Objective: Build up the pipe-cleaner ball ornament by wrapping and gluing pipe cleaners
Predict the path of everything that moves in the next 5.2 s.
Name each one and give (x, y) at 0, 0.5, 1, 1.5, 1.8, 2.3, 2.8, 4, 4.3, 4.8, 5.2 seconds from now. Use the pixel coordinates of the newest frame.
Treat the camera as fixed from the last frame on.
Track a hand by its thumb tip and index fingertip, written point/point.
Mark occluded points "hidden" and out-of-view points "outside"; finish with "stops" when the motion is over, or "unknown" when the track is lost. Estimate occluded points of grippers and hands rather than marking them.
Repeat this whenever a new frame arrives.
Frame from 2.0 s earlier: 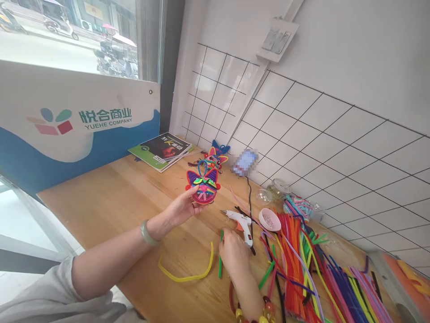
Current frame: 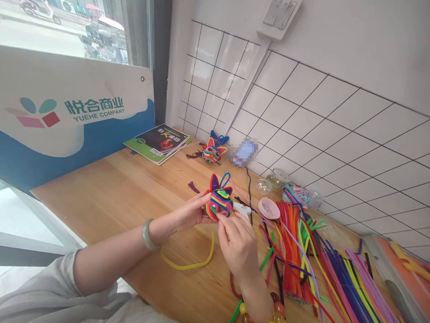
multicolored pipe-cleaner ball ornament with purple ears: (220, 203) (221, 203) (223, 201) (215, 191) (216, 193) (216, 190) (214, 188) (227, 206) stops
short green pipe cleaner: (216, 214) (217, 213) (224, 224) (217, 226) (219, 230) (220, 219) (214, 209) (242, 231) (242, 231) (241, 233) (238, 235)
left hand: (211, 194)/(221, 194) (218, 206)/(223, 195) (215, 212)/(220, 196) (200, 199)/(214, 190) (199, 201)/(214, 192) (203, 196)/(213, 190) (200, 189)/(217, 189) (216, 205)/(225, 197) (219, 212)/(225, 198) stops
right hand: (225, 222)/(216, 215) (226, 223)/(215, 215) (223, 224)/(219, 219) (222, 239)/(219, 234) (227, 232)/(223, 228) (225, 230)/(224, 238) (223, 229)/(222, 236) (234, 220)/(228, 220) (232, 220)/(228, 221) (230, 220)/(226, 219) (228, 220)/(225, 219)

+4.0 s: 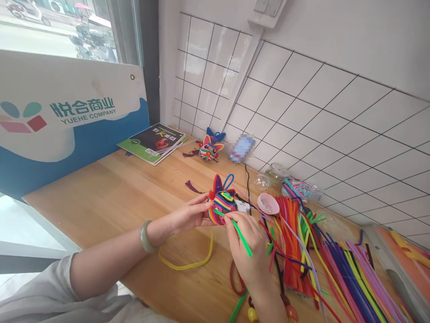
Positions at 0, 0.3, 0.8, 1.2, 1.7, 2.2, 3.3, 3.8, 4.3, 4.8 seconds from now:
multicolored pipe-cleaner ball ornament with purple ears: (223, 204) (222, 205) (221, 205) (221, 205) (220, 204) (220, 203) (218, 200) (215, 198) (218, 202) (219, 207)
short green pipe cleaner: (237, 230) (237, 229) (236, 232) (234, 234) (237, 231) (227, 239) (224, 235) (220, 243) (233, 240) (234, 232)
left hand: (212, 204)/(221, 195) (215, 211)/(221, 196) (217, 210)/(222, 198) (218, 212)/(221, 196) (219, 213)/(219, 198) (219, 211)/(215, 199) (216, 207)/(211, 197) (214, 203)/(212, 193) (216, 205)/(214, 195) (217, 209)/(215, 199)
right hand: (230, 219)/(224, 218) (228, 219)/(224, 220) (227, 219)/(222, 217) (224, 218)/(222, 217) (225, 216)/(223, 216) (224, 217)/(221, 216) (222, 218)/(218, 213) (222, 221)/(215, 211) (225, 221)/(217, 215) (226, 221)/(219, 222)

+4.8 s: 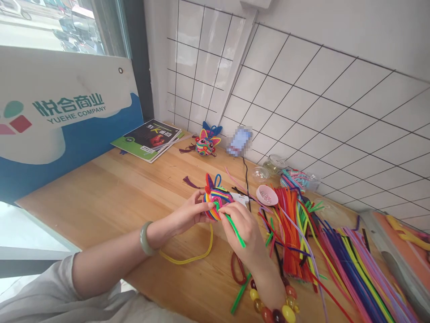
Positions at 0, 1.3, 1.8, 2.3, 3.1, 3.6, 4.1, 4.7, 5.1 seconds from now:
short green pipe cleaner: (232, 225) (232, 222) (231, 220) (230, 220) (230, 216) (228, 223) (227, 227) (232, 229) (233, 246)
right hand: (224, 214)/(218, 216) (222, 213)/(218, 216) (224, 214)/(216, 214) (223, 215)/(221, 217) (227, 211)/(221, 213) (226, 215)/(221, 214) (225, 215)/(221, 214) (230, 221)/(227, 221) (230, 240)/(228, 243)

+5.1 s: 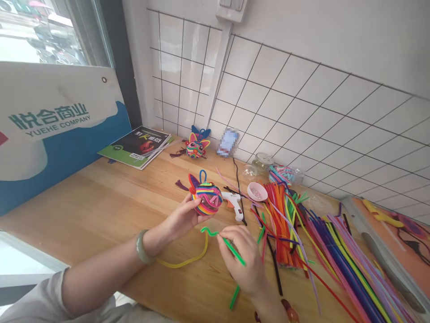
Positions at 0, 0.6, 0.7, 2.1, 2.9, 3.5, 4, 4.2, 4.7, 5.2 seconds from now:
multicolored pipe-cleaner ball ornament with purple ears: (207, 198) (202, 192) (201, 191) (192, 180) (196, 184) stops
short green pipe cleaner: (226, 242) (216, 264) stops
white hot glue gun: (234, 201) (234, 201) (234, 201) (235, 197) (222, 208) (220, 208) (219, 208) (218, 208) stops
left hand: (202, 199)/(208, 192) (196, 191)/(205, 185) (195, 189)/(203, 184) (183, 180)/(192, 176) (192, 188)/(194, 179) stops
right hand: (223, 236)/(220, 240) (245, 242)/(234, 234) (258, 240)/(251, 237) (240, 204)/(234, 205) (224, 219)/(225, 211) stops

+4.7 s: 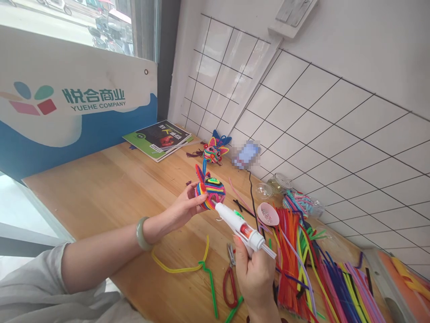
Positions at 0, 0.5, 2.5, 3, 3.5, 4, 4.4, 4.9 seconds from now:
multicolored pipe-cleaner ball ornament with purple ears: (212, 191) (211, 191) (205, 180) (208, 183) (215, 196) (217, 200) stops
short green pipe cleaner: (212, 284) (212, 284) (212, 284) (211, 294) (221, 248) (229, 246) (228, 250) (228, 251)
white hot glue gun: (241, 228) (241, 227) hidden (242, 217) stops
left hand: (207, 196)/(209, 185) (206, 196)/(209, 184) (197, 180)/(202, 176) (199, 182)/(206, 180) (209, 198)/(212, 192) (212, 203)/(214, 192) (213, 205)/(214, 195) (216, 213)/(216, 195)

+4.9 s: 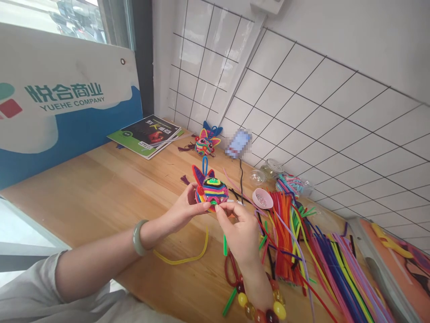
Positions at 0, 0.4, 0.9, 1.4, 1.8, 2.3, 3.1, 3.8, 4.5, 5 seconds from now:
short green pipe cleaner: (225, 238) (224, 238) (223, 236) (224, 237) (223, 236) (226, 236) (224, 238) (224, 249) (225, 252) (226, 253)
left hand: (211, 203)/(210, 186) (212, 204)/(210, 188) (210, 202)/(209, 188) (212, 202)/(210, 188) (212, 203)/(210, 188) (203, 197)/(209, 188) (212, 203)/(208, 187) (209, 209)/(207, 183) stops

